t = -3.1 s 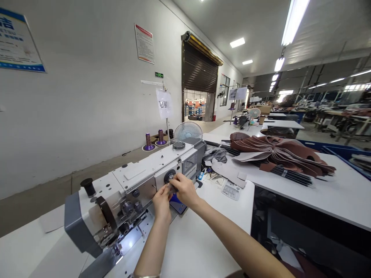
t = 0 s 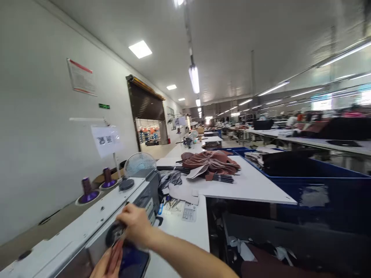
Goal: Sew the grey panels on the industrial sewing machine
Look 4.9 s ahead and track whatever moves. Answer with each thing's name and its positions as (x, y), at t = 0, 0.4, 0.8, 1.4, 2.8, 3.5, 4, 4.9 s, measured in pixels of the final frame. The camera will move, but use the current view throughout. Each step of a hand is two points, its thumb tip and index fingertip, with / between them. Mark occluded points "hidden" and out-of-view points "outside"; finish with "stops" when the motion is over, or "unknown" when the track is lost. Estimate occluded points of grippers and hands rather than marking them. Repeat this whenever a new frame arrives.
blue-handled thread snips: hidden hidden hidden hidden (164, 268) outside outside hidden
left hand: (111, 247)/(115, 243) (109, 253)/(111, 249) (109, 255)/(111, 250) (110, 254)/(110, 252) unknown
right hand: (122, 221)/(118, 217) (129, 195)/(134, 200) (133, 196)/(135, 200) (105, 188)/(104, 191) (166, 267)/(161, 260) outside outside unknown

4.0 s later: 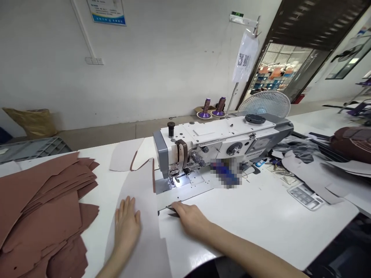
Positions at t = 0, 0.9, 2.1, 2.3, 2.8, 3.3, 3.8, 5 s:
blue-handled thread snips: (175, 212) (161, 249) (176, 192) (176, 188) (186, 192) (187, 180) (158, 217) (181, 215)
curved grey panel with brown edge: (138, 224) (144, 229) (144, 237) (147, 236) (145, 236) (142, 237) (141, 242) (173, 232)
left hand: (136, 209)/(133, 198) (169, 197)/(170, 193) (162, 185)/(160, 188) (162, 185)/(160, 188) (163, 192)/(161, 199) (153, 181)/(153, 180) (150, 198)/(151, 187) (166, 195)/(174, 188)
right hand: (183, 215)/(172, 206) (166, 247)/(160, 234) (177, 197)/(178, 195) (179, 192)/(178, 187) (189, 191)/(188, 185) (195, 183)/(191, 180) (164, 216)/(162, 211) (185, 207)/(177, 201)

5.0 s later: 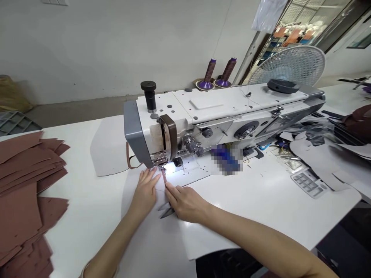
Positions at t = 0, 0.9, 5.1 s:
blue-handled thread snips: (169, 208) (168, 206) (160, 196)
curved grey panel with brown edge: (157, 234) (159, 229) (150, 218)
right hand: (174, 199)/(165, 191) (174, 198)/(167, 190) (167, 189)/(161, 180)

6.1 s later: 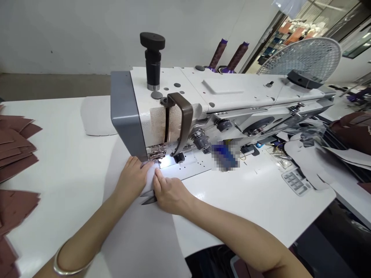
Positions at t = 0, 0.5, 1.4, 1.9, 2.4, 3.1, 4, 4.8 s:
blue-handled thread snips: (152, 198) (157, 207) (209, 173) (205, 171) stops
curved grey panel with brown edge: (140, 212) (140, 211) (140, 214) (139, 214) (140, 206) (140, 183) (136, 172) (135, 170)
left hand: (145, 168)/(153, 162) (143, 170)/(153, 165) (140, 190)/(151, 181) (142, 192)/(157, 181) (143, 186)/(155, 175) (141, 171)/(153, 163) (150, 180)/(163, 174) (152, 180)/(161, 174)
right hand: (159, 190)/(153, 177) (164, 201)/(156, 197) (182, 178)/(183, 170) (161, 193)/(161, 189) (160, 192)/(154, 181) (159, 180)/(155, 175) (165, 179)/(165, 183) (164, 183)/(160, 180)

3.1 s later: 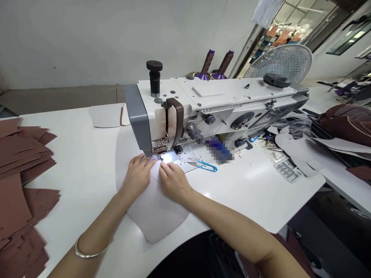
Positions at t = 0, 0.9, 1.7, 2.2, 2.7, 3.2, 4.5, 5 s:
curved grey panel with brown edge: (146, 178) (142, 168) (141, 166) (140, 164) (140, 163) (139, 159) (131, 157) (131, 157)
left hand: (147, 168)/(156, 160) (155, 174)/(166, 168) (157, 174)/(164, 169) (156, 172)/(164, 166) (155, 173)/(163, 167) (157, 170)/(163, 164) (155, 168)/(161, 163) (154, 168)/(161, 162)
right hand: (163, 175)/(159, 170) (168, 173)/(168, 177) (167, 177)/(164, 175) (165, 175)/(162, 172) (167, 175)/(164, 174) (164, 175)/(160, 170) stops

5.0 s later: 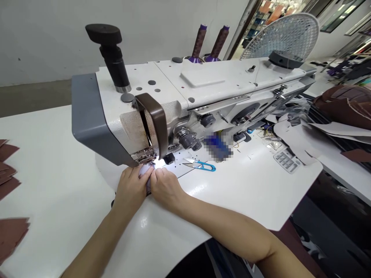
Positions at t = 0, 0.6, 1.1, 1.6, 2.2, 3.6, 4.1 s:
curved grey panel with brown edge: (115, 167) (115, 166) (119, 163) (114, 142) (120, 140) (116, 131) (108, 141)
left hand: (144, 176)/(152, 168) (147, 177)/(151, 175) (138, 174)/(145, 167) (133, 173)/(143, 166) (136, 174)/(143, 168) (134, 173)/(137, 159) (54, 201)/(75, 182)
right hand: (157, 180)/(152, 177) (154, 179)/(152, 179) (156, 177)/(152, 176) (156, 176)/(153, 174) (150, 177)/(149, 171) (142, 191)/(138, 186) (144, 194)/(141, 189)

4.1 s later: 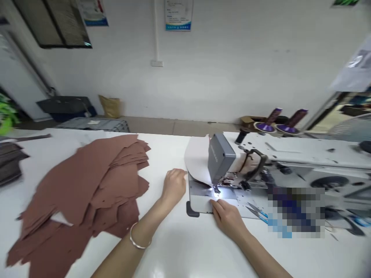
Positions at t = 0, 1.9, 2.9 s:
grey panel with brown reverse: (78, 176) (203, 206) (190, 194)
left hand: (177, 178)/(184, 174) (222, 224)/(225, 226) (204, 198)/(204, 191)

